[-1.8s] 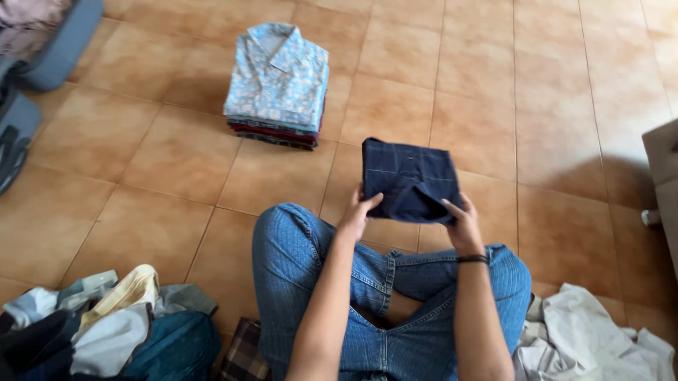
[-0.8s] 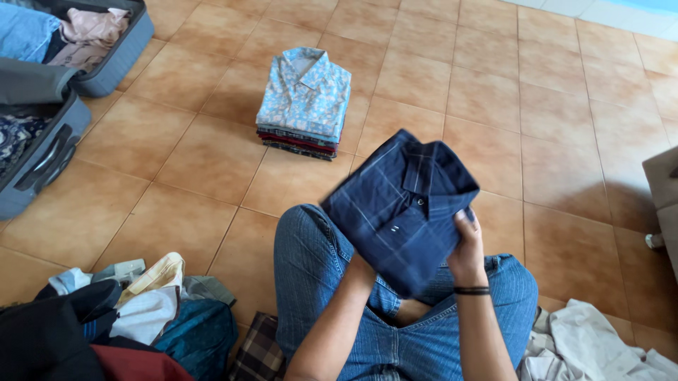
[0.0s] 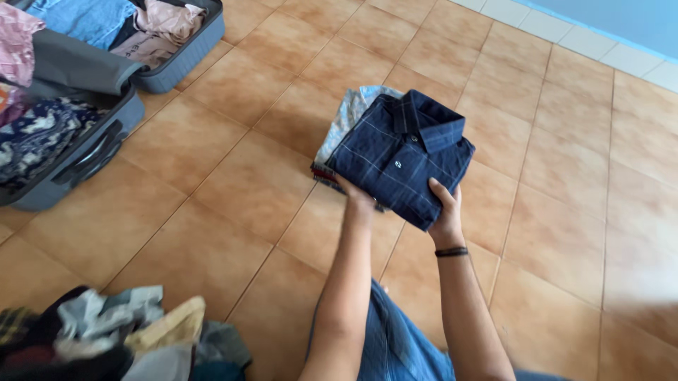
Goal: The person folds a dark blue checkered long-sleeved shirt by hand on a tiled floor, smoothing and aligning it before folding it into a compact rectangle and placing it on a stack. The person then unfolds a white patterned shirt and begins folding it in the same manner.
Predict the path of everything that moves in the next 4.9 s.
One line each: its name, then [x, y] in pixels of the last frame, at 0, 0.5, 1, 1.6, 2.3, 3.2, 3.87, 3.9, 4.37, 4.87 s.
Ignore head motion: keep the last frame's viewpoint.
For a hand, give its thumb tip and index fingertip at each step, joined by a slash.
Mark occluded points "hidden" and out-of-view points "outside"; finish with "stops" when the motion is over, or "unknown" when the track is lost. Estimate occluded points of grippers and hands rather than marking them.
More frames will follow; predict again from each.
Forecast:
dark blue checkered shirt: [403, 159] [383, 137] [389, 138] [388, 139] [380, 142] stops
left hand: [338, 152]/[364, 135] [311, 149]/[328, 136] [318, 155]/[330, 145] [341, 150]/[328, 142] [308, 162]/[305, 159] [335, 156]/[337, 149] [302, 178]/[306, 173] [304, 180]/[308, 175] [464, 272]/[462, 255] outside
right hand: [433, 182]/[437, 162] [411, 152]/[413, 142] [418, 147]/[425, 133] [423, 153]/[445, 128] [367, 148]/[369, 128] [377, 129]/[376, 106] [454, 281]/[456, 271] [453, 284]/[456, 274] [460, 316]/[474, 285] outside/[614, 380]

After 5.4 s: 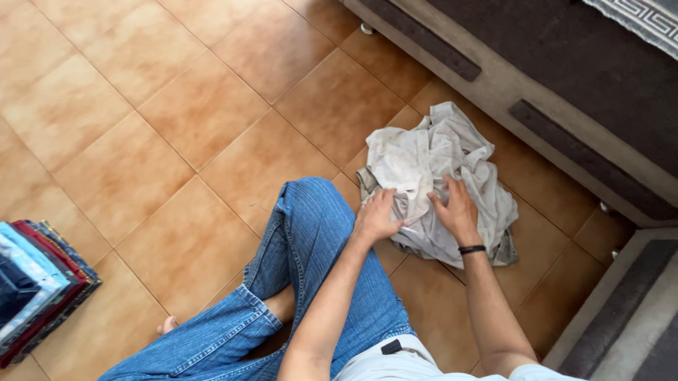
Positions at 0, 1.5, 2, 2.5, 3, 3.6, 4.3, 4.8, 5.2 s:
white patterned shirt: [436, 178] [425, 179] [424, 195] [400, 201] [370, 196] [193, 193] outside [31, 255] [135, 216]
left hand: [401, 220]/[391, 187] [400, 206]/[390, 190] [402, 201]/[407, 176] [355, 164]/[344, 162] [233, 175]/[234, 174] outside unknown
right hand: [425, 197]/[440, 178] [408, 239]/[410, 214] [417, 202]/[407, 181] [388, 184]/[389, 177] [316, 145]/[322, 150] [205, 100]/[197, 95] unknown

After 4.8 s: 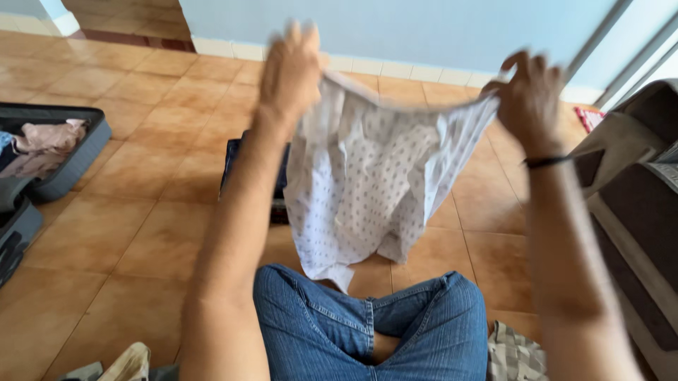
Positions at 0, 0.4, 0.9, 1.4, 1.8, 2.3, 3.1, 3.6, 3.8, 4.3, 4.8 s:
white patterned shirt: [371, 175] [374, 196] [367, 202] [366, 200] [369, 202] [376, 214] [381, 237] [389, 241] stops
left hand: [305, 74]/[310, 75] [331, 195]/[332, 193] [331, 209]/[310, 197] [366, 227]/[367, 220] [378, 233]/[374, 231] [399, 250]/[397, 247] [420, 288]/[418, 284] [427, 300]/[424, 292] [425, 295]/[424, 291] [423, 293]/[419, 288] [414, 282]/[412, 281]
right hand: [494, 87]/[497, 91] [440, 210]/[440, 204] [426, 213]/[432, 211] [381, 241]/[374, 234] [390, 246]/[383, 240] [398, 275]/[394, 272] [430, 291]/[433, 282] [431, 295]/[428, 286] [429, 293]/[427, 287] [423, 288]/[424, 285] [418, 284]/[420, 280]

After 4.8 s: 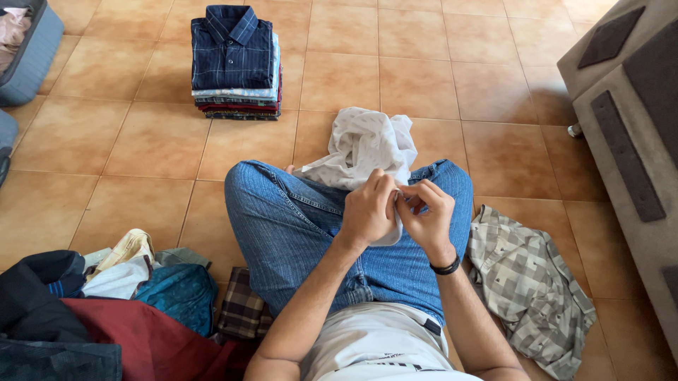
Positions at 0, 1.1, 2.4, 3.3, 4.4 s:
white patterned shirt: [367, 151] [368, 151] [379, 168] [383, 106] [381, 88]
left hand: [395, 192]/[392, 189] [394, 192]/[391, 190] [354, 165]/[357, 153] [359, 89]/[340, 31] [348, 50]/[337, 38]
right hand: [400, 194]/[401, 189] [406, 192]/[403, 183] [417, 190]/[426, 154] [429, 86]/[427, 90] [458, 15]/[448, 18]

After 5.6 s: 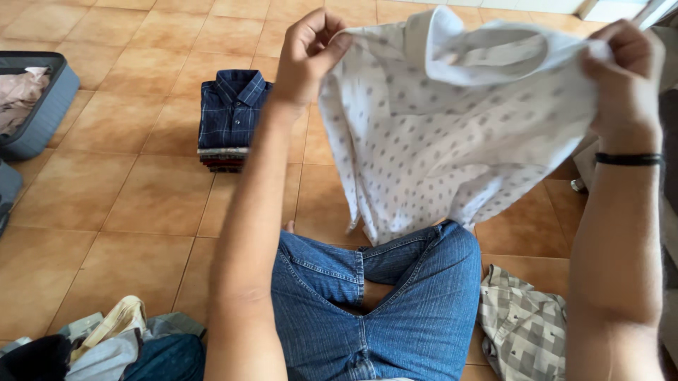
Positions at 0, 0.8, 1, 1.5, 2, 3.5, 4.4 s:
white patterned shirt: [440, 132] [442, 143] [443, 150] [406, 161] [466, 91] [385, 139] [381, 129]
left hand: [352, 39]/[346, 46] [343, 65]/[348, 52] [338, 88]/[342, 81] [366, 73]/[363, 75] [387, 69]/[384, 66] [314, 158]/[309, 157] [313, 156]/[312, 157]
right hand: [581, 50]/[590, 49] [556, 77]/[567, 82] [548, 101]/[559, 113] [477, 210]/[472, 197] [436, 120]/[433, 94] [435, 177]/[437, 169] [453, 175]/[452, 170]

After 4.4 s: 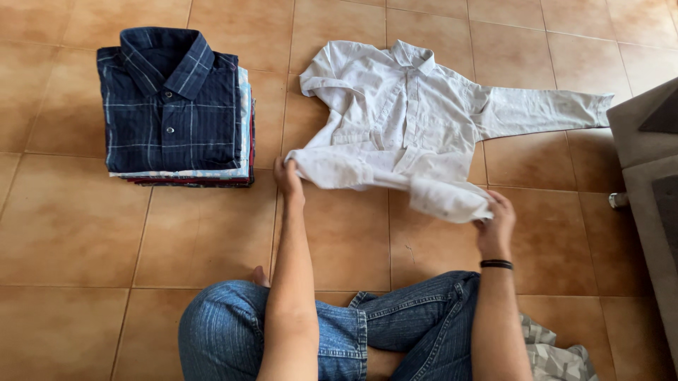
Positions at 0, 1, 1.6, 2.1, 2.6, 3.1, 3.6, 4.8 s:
white patterned shirt: [394, 127] [400, 169] [392, 165] stops
left hand: [295, 160]/[294, 159] [336, 223]/[314, 197] [276, 204]/[277, 198] [317, 222]/[314, 209] [322, 230]/[317, 219] [316, 236]/[313, 220] [321, 214]/[322, 208] [326, 228]/[332, 220]
right hand: [486, 204]/[486, 194] [401, 242]/[415, 224] [478, 213]/[474, 209] [467, 225]/[469, 215] [436, 233]/[443, 228] [437, 232]/[442, 227] [397, 226]/[394, 218] [347, 253]/[345, 238]

